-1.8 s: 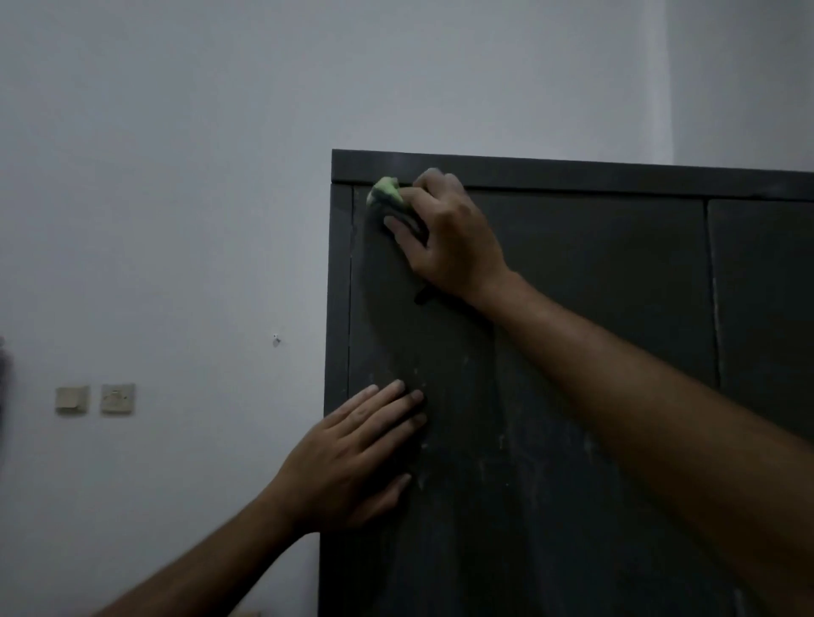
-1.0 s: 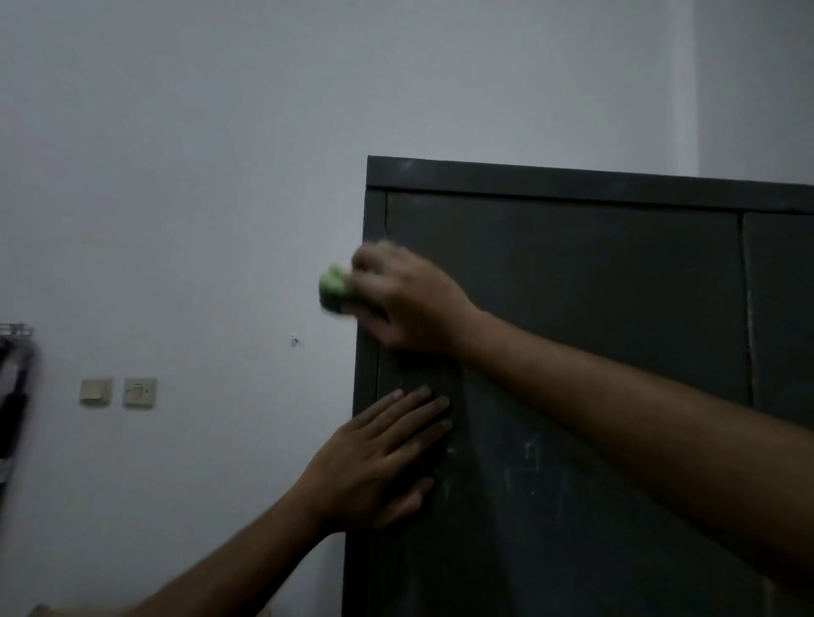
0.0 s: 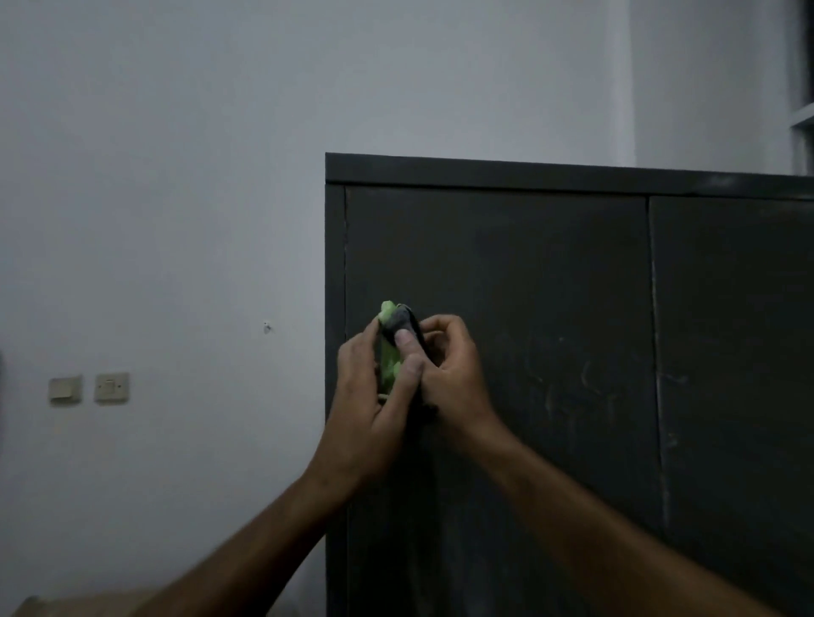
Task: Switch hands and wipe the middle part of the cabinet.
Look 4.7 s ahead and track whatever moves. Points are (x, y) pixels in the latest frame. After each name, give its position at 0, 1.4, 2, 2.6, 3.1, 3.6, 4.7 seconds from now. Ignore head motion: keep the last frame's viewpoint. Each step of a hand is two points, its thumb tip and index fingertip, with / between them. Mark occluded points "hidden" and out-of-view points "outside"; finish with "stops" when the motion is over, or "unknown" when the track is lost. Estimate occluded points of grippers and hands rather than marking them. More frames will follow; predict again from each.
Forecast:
green cloth-wrapped scrub brush: (397, 346) (422, 316) (503, 394) (540, 352) (590, 409) (602, 345) (678, 361)
left hand: (416, 361)/(396, 314) (426, 345)/(427, 301) (490, 410)/(509, 380) (537, 377)/(543, 339) (577, 425)/(593, 395) (592, 364)/(599, 332) (669, 374)/(666, 351)
right hand: (402, 335)/(410, 330) (550, 498)/(575, 469) (550, 501)/(576, 470) (618, 481)/(636, 441) (619, 482)/(636, 441) (656, 487)/(665, 445) (658, 490)/(677, 449)

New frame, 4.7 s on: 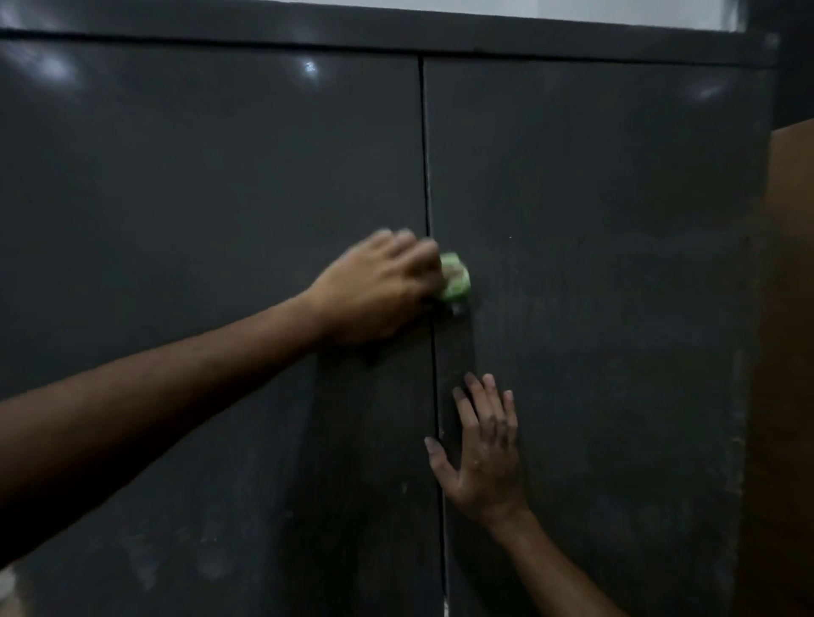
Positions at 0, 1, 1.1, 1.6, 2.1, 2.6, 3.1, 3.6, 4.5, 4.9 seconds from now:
green cloth-wrapped scrub brush: (446, 281) (545, 336) (540, 274) (555, 220) (609, 317) (615, 231) (638, 212) (704, 296) (740, 158) (761, 157)
left hand: (426, 298)/(441, 269) (520, 351)/(545, 319) (524, 293)/(531, 259) (553, 247)/(550, 203) (598, 332)/(609, 303) (611, 253)/(604, 227) (641, 238)/(632, 201) (698, 314)/(700, 287) (728, 185)/(730, 151) (744, 182)/(745, 148)
right hand: (430, 431)/(460, 384) (520, 431)/(539, 389) (535, 430)/(553, 387) (582, 433)/(588, 387) (579, 435)/(588, 385) (578, 434)/(587, 387) (658, 399)/(675, 359) (689, 388)/(717, 354) (701, 394)/(735, 364) (701, 393)/(734, 363)

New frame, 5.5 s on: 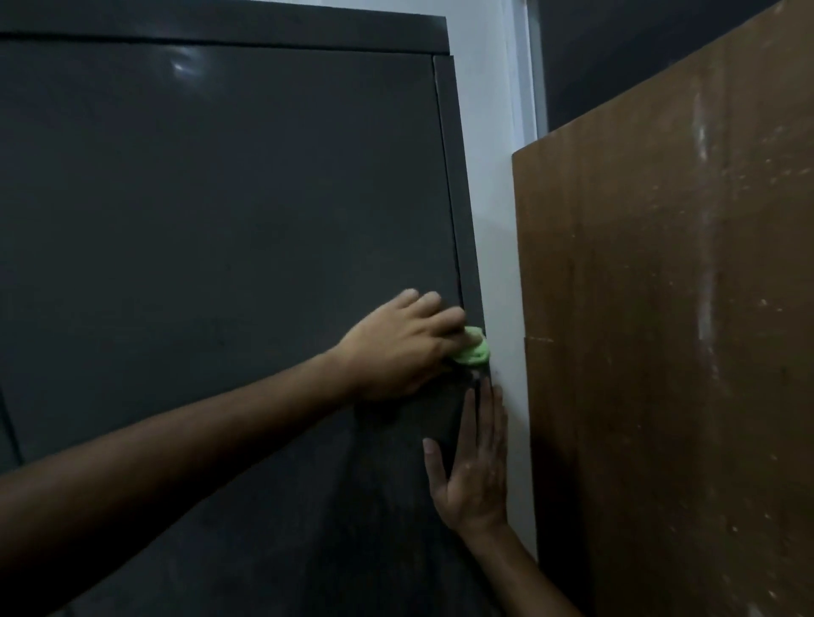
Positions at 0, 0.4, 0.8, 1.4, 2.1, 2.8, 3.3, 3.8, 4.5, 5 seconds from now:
green cloth-wrapped scrub brush: (466, 347) (455, 331) (436, 305) (441, 369) (433, 325) (339, 426) (319, 338) (250, 352) (180, 356) (89, 499)
left hand: (448, 365)/(468, 336) (431, 352)/(449, 318) (415, 331)/(428, 293) (344, 518)/(364, 466) (318, 527)/(335, 472) (313, 530)/(189, 506) (310, 532)/(150, 540) (246, 571)/(59, 583) (83, 593)/outside (69, 603)/outside
right hand: (431, 431)/(472, 387) (430, 432)/(477, 388) (430, 436)/(473, 394) (445, 360)/(478, 323) (423, 333)/(423, 310) (351, 426)/(328, 413) (328, 350)/(312, 331) (257, 370)/(240, 349) (189, 369)/(184, 343) (105, 496)/(82, 481)

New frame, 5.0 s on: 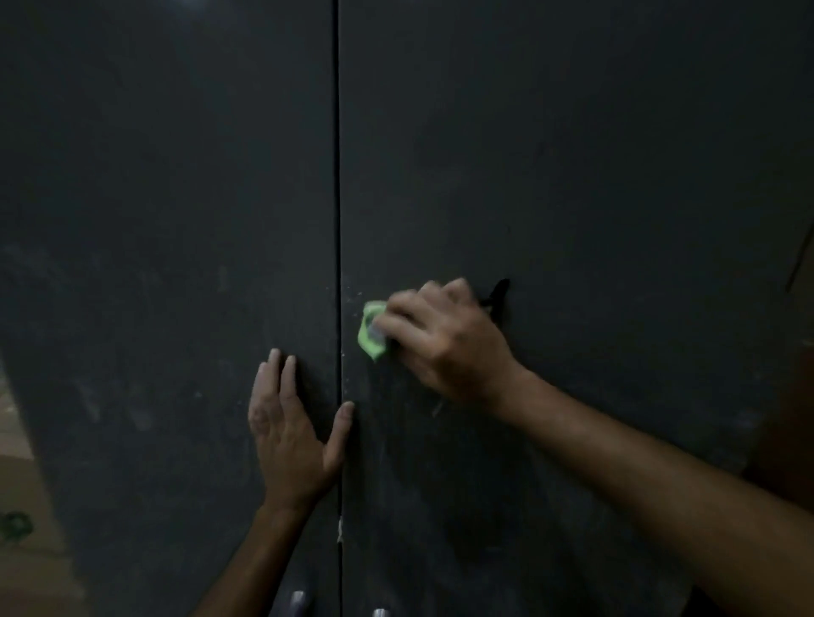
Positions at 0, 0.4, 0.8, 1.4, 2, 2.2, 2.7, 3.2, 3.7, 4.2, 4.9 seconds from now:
green cloth-wrapped scrub brush: (383, 329) (341, 350) (313, 337) (307, 207) (245, 362) (263, 212) (200, 274) (142, 341) (124, 256) (96, 199) (23, 217)
left hand: (345, 398)/(285, 356) (320, 403)/(271, 345) (311, 407)/(270, 347) (288, 410)/(241, 346) (216, 413)/(180, 352) (198, 409)/(167, 345) (192, 411)/(164, 346) (132, 406)/(103, 338) (125, 407)/(103, 339) (68, 398)/(27, 334) (23, 416)/(22, 350)
right hand: (393, 331)/(380, 313) (355, 344)/(338, 325) (327, 338)/(307, 315) (313, 215)/(312, 193) (259, 357)/(249, 339) (264, 221)/(271, 196) (205, 283)/(204, 255) (152, 340)/(146, 317) (133, 261)/(129, 236) (95, 208)/(108, 188) (26, 222)/(33, 201)

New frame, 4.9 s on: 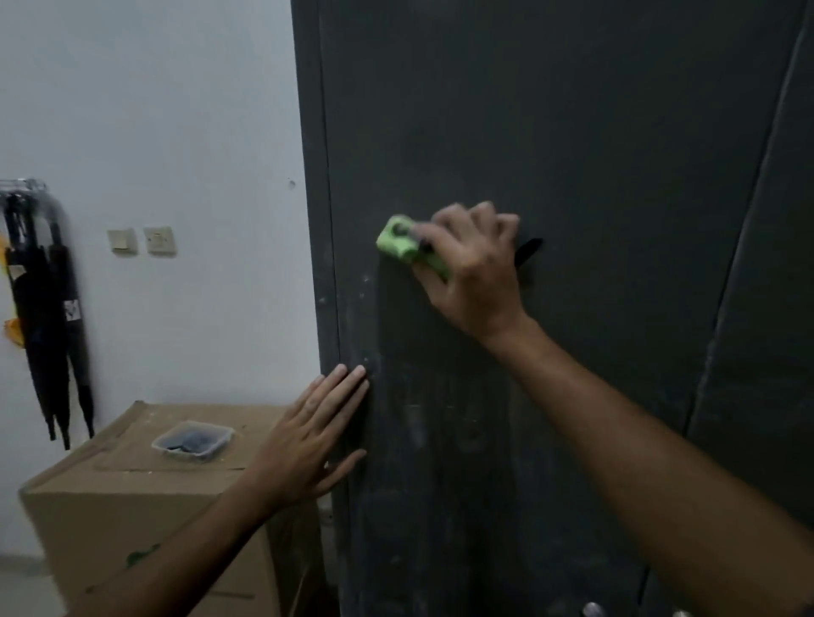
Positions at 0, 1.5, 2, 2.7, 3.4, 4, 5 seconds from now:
green cloth-wrapped scrub brush: (408, 244) (326, 273) (310, 377) (354, 374) (450, 400) (504, 376) (694, 379)
left hand: (364, 448)/(361, 380) (347, 452)/(366, 408) (346, 469)/(367, 428) (361, 494)/(370, 437) (384, 516)/(379, 448) (416, 535)/(440, 473) (434, 505)/(456, 453)
right hand: (415, 249)/(420, 227) (333, 275)/(334, 254) (319, 370)/(310, 353) (366, 375)/(359, 354) (459, 399)/(452, 380) (506, 378)/(512, 356) (687, 374)/(693, 391)

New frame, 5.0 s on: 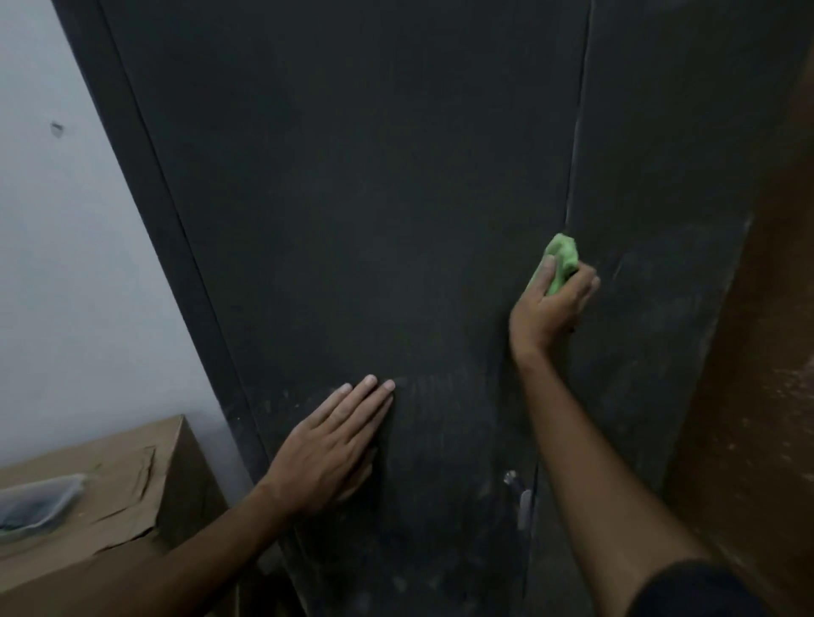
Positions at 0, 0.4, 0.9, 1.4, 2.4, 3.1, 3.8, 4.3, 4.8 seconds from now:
green cloth-wrapped scrub brush: (560, 266) (596, 255) (575, 257) (635, 282) (644, 258) (663, 262) (698, 235) (743, 254) (753, 184)
left hand: (373, 452)/(381, 395) (436, 452)/(465, 389) (469, 421)/(499, 383) (499, 391)/(530, 351) (586, 339)/(611, 305) (558, 351)/(582, 315) (569, 348)/(583, 314) (570, 346)/(583, 312) (561, 349)/(581, 314)
right hand: (556, 262)/(560, 276) (596, 249)/(597, 264) (583, 247)/(588, 254) (643, 275)/(649, 288) (648, 246)/(646, 254) (677, 249)/(675, 260) (712, 221)/(710, 228) (758, 244)/(759, 258) (762, 173)/(772, 182)

